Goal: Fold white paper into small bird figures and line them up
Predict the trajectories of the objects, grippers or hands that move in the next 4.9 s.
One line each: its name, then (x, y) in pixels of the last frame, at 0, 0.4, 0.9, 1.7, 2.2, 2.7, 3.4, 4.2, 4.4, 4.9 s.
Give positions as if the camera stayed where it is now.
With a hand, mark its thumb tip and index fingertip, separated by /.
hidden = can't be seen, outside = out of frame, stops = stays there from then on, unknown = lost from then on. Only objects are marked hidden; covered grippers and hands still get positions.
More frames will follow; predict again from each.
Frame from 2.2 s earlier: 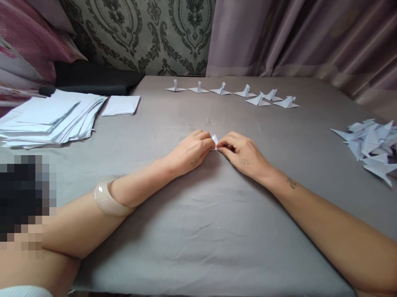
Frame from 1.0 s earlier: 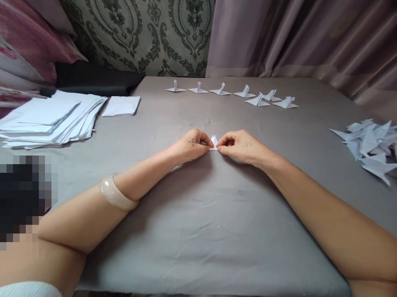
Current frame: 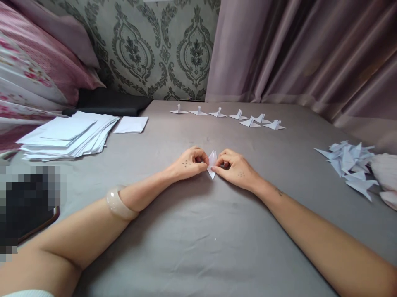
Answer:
left hand: (204, 166)/(208, 166) (210, 168)/(209, 160) (209, 163)/(210, 166) (209, 160)/(205, 163) (212, 162)/(211, 154) (218, 161)/(212, 162) (218, 162)/(215, 159) (216, 157)/(213, 161) (215, 157)/(212, 161) (214, 156)/(209, 163)
right hand: (215, 167)/(219, 170) (213, 168)/(215, 161) (214, 166)/(212, 167) (218, 161)/(214, 164) (230, 150)/(225, 145) (228, 151)/(222, 146) (228, 154)/(222, 149) (220, 157)/(217, 156) (218, 156)/(217, 157) (213, 149)/(216, 158)

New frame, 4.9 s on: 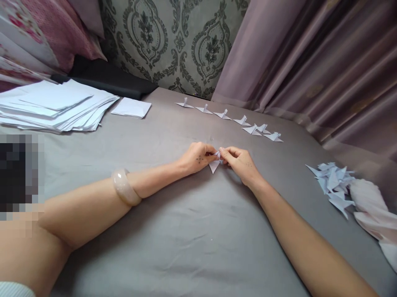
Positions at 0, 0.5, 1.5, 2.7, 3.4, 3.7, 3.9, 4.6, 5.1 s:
white origami bird: (215, 163) (215, 162) (215, 162) (216, 162) (216, 163) (216, 162) (216, 161) (215, 153) (216, 159)
left hand: (218, 157)/(211, 163) (218, 157)/(214, 163) (218, 157)/(218, 159) (220, 157)/(220, 160) (220, 156)/(219, 160) (219, 156)/(219, 160) (218, 160)/(214, 157) (215, 159)/(206, 160) (207, 157)/(208, 154)
right hand: (219, 149)/(219, 159) (219, 150)/(220, 159) (221, 155)/(224, 159) (221, 157)/(228, 160) (223, 157)/(222, 158) (224, 158)/(223, 161) (225, 157)/(221, 157) (232, 153)/(230, 147) (224, 158)/(223, 157)

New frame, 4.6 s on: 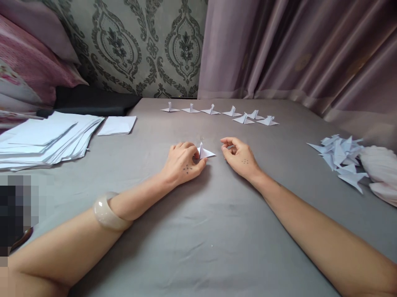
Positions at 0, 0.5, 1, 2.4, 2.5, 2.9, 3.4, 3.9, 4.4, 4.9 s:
white origami bird: (205, 153) (207, 159) (206, 162) stops
left hand: (206, 159)/(198, 162) (197, 159)/(198, 155) (205, 159)/(206, 158) (203, 159)/(205, 159) (203, 159)/(205, 160) (203, 157)/(203, 162) (204, 158)/(207, 161) stops
right hand: (223, 148)/(220, 143) (215, 156)/(214, 155) (212, 159)/(209, 157) (215, 161)/(211, 162) (215, 161)/(210, 161) (204, 151)/(208, 162) (205, 152)/(212, 162) (205, 155)/(211, 162) (208, 157)/(212, 161) (208, 156)/(213, 158)

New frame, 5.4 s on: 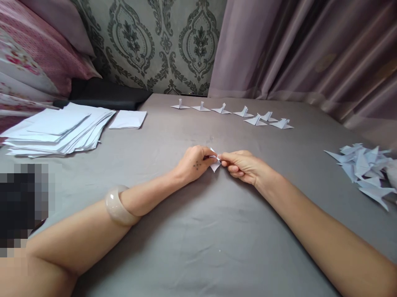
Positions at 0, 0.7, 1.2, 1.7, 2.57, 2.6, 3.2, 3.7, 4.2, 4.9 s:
white origami bird: (215, 163) (216, 162) (219, 161) (222, 162) (221, 169) (221, 169) (224, 167) (225, 168) (225, 171) (213, 156)
left hand: (213, 159)/(219, 160) (216, 160)/(220, 161) (216, 159)/(220, 162) (218, 160)/(220, 163) (218, 160)/(218, 162) (218, 160)/(218, 162) (220, 160)/(219, 161) (219, 160)/(219, 161) (220, 159)/(220, 161) (203, 154)/(201, 150)
right hand: (219, 157)/(223, 161) (219, 157)/(224, 160) (220, 159)/(225, 160) (220, 161)/(226, 163) (219, 162)/(218, 161) (219, 161)/(218, 161) (224, 161)/(220, 159) (224, 160)/(220, 161) (223, 159)/(220, 162) (227, 157)/(222, 152)

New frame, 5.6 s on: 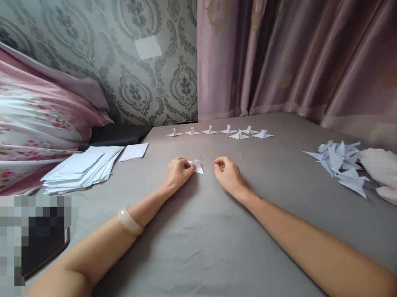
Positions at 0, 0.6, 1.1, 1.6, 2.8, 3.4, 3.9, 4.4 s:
white origami bird: (197, 167) (217, 135) stops
left hand: (193, 166)/(191, 170) (213, 135)/(212, 137) (219, 137)/(215, 139) (222, 137)/(216, 139) (114, 150)/(116, 146) (132, 148)/(126, 147) (84, 166)/(80, 167) (83, 167)/(78, 166)
right hand: (217, 166)/(214, 164) (224, 162)/(220, 159) (222, 163)/(219, 160) (221, 163)/(218, 160) (220, 163)/(220, 161) (218, 164)/(220, 162) stops

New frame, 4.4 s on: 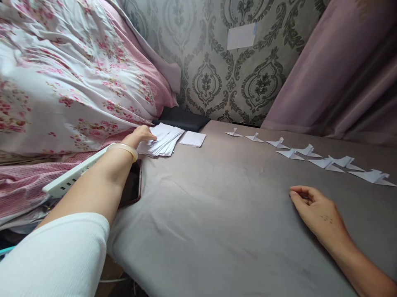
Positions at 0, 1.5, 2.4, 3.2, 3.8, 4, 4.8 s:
small white paper sheet: (148, 135) (285, 181) (273, 192) (274, 203) (271, 201) stops
left hand: (155, 139)/(152, 137) (276, 168)/(278, 175) (256, 195)/(274, 177) (264, 202)/(252, 206) (258, 196)/(250, 200) (256, 194)/(249, 200) (255, 193)/(248, 199)
right hand: (291, 193)/(290, 191) (292, 195)/(289, 198) (294, 208)/(274, 199) (294, 216)/(288, 223) (293, 209)/(294, 221) stops

